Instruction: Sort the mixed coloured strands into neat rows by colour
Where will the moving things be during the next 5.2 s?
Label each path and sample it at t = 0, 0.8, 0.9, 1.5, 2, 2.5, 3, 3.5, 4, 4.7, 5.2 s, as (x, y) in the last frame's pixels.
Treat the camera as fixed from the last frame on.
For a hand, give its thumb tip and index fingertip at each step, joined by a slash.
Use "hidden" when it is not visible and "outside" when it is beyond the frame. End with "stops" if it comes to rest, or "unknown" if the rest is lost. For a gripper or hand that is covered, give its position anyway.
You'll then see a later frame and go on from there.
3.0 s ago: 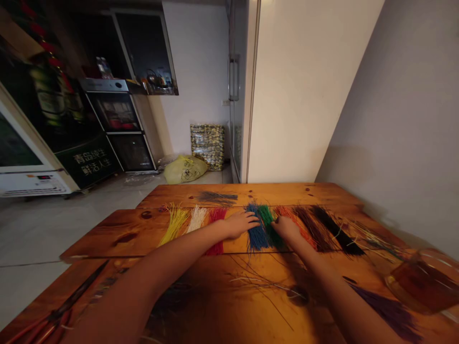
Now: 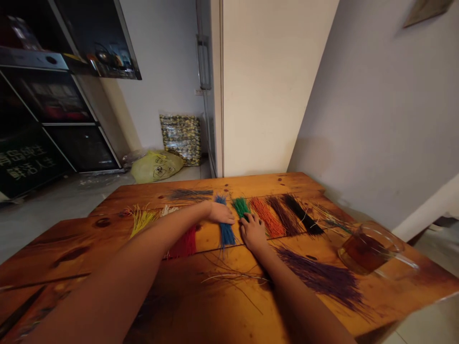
bundle of blue strands: (224, 222) (199, 184) (189, 177) (209, 249) (220, 262) (246, 247) (245, 262) (258, 264) (258, 272) (263, 256) (265, 268)
left hand: (227, 220)/(229, 225) (203, 193)/(204, 200) (193, 187)/(194, 194) (229, 256)/(228, 255) (218, 287)/(211, 318) (173, 243)/(191, 227) (182, 252)/(183, 235) (173, 258)/(187, 237) (175, 254)/(193, 235) (190, 252)/(209, 238) (192, 256)/(209, 240)
right hand: (243, 225)/(240, 222) (245, 225)/(241, 221) (245, 225)/(241, 222) (205, 234)/(199, 231) (226, 216)/(227, 231) (259, 210)/(270, 230) (261, 224)/(255, 246) (240, 240)/(240, 272) (229, 247)/(228, 289) (237, 238)/(241, 272) (227, 248)/(237, 278)

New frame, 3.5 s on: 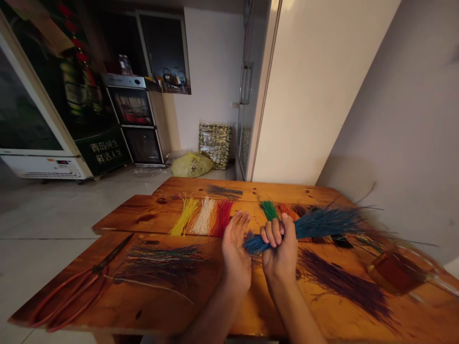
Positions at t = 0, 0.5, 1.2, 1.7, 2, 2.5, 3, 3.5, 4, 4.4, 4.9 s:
bundle of blue strands: (298, 230) (298, 232) (302, 224) (304, 230) (299, 231) (285, 214) (243, 243) (236, 256) (233, 263) (239, 265) (236, 270)
left hand: (233, 223)/(241, 213) (233, 221)/(244, 212) (241, 224)/(254, 217) (241, 227)/(253, 220) (241, 221)/(252, 214) (244, 225)/(256, 221) (243, 240)/(246, 230) (240, 237)/(240, 254) (241, 245)/(239, 258) (245, 251)/(248, 262) (243, 250)/(247, 261)
right hand: (285, 214)/(283, 234) (278, 216)/(275, 242) (284, 211)/(284, 234) (278, 215)/(282, 237) (266, 222)/(271, 244) (258, 222)/(262, 242) (234, 258)/(245, 274) (246, 278)/(242, 281) (281, 217)/(273, 215) (250, 231)/(249, 235) (246, 242)/(241, 244)

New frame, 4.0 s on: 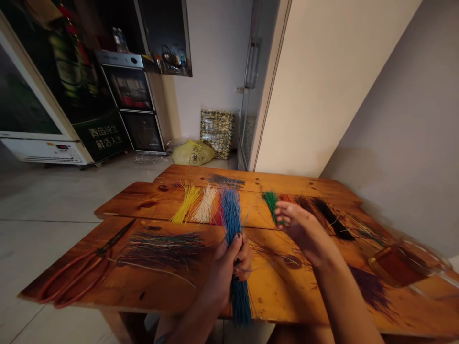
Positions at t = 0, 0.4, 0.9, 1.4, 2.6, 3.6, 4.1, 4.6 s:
bundle of blue strands: (236, 253) (242, 256) (239, 259) (239, 262) (235, 234) (229, 237) (243, 248) (264, 251)
left hand: (245, 236)/(242, 248) (250, 241)/(252, 252) (247, 241)/(250, 251) (249, 241)/(249, 254) (235, 214)/(237, 224) (232, 222)/(234, 237) (258, 242)/(253, 257) (278, 252)/(273, 261)
right hand: (288, 208)/(280, 205) (255, 222)/(254, 225) (251, 232)/(245, 234) (259, 221)/(259, 228) (256, 262)/(258, 270) (246, 256)/(245, 258) (270, 257)/(260, 252) (276, 268)/(270, 260)

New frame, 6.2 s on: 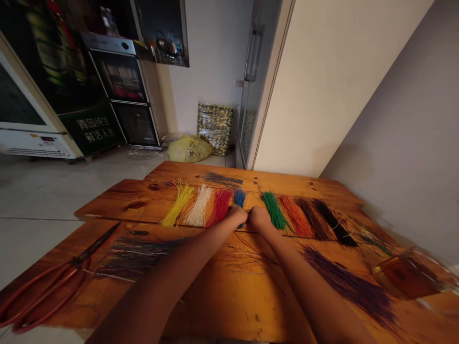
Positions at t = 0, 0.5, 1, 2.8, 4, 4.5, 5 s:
bundle of green strands: (275, 211) (275, 211) (275, 211) (303, 203) (332, 195) (324, 218) (390, 236)
right hand: (250, 214)/(250, 216) (250, 208)/(249, 211) (259, 212)/(258, 207) (298, 205)/(301, 206) (319, 193)/(318, 190) (312, 219)/(306, 218) (366, 229)/(354, 225)

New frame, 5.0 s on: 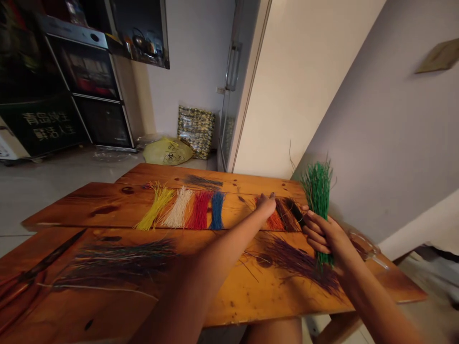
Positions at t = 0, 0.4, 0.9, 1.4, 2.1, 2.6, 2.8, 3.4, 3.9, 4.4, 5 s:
bundle of green strands: (320, 215) (301, 221) (294, 222) (298, 227) (293, 237) (298, 212) (291, 208) (297, 205) (268, 255) (212, 243) (214, 250)
left hand: (273, 193)/(274, 195) (288, 210)/(289, 210) (284, 216)/(283, 217) (285, 218)/(286, 222) (278, 223)/(278, 225) (260, 232)/(261, 234) (258, 248)/(261, 251) (251, 233)/(251, 226) (282, 251)/(282, 250) (226, 226)/(221, 249) (228, 245)/(220, 267)
right hand: (309, 213)/(303, 212) (288, 220)/(292, 226) (282, 223)/(283, 223) (287, 226)/(292, 236) (284, 237)/(290, 248) (289, 213)/(290, 219) (286, 209)/(288, 211) (288, 205)/(295, 210) (259, 264)/(262, 262) (263, 280)/(245, 279) (242, 256)/(224, 250)

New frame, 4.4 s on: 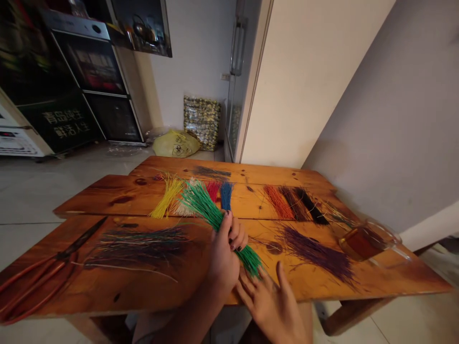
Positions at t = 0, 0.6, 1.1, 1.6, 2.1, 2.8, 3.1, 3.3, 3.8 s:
bundle of green strands: (223, 228) (225, 236) (202, 240) (201, 239) (207, 242) (215, 237) (217, 236) (217, 240) (227, 243)
left hand: (236, 212)/(232, 234) (239, 231)/(231, 252) (219, 228)/(214, 247) (216, 230)/(216, 241) (221, 231)/(214, 254) (219, 222)/(222, 239) (226, 223)/(222, 244) (230, 231)/(225, 244) (238, 237)/(237, 245)
right hand: (274, 265)/(256, 264) (253, 242)/(234, 236) (262, 202)/(264, 200) (260, 206)/(263, 204) (283, 177)/(283, 177) (247, 226)/(245, 231) (290, 202)/(292, 202) (293, 198)/(296, 203) (233, 252)/(232, 254)

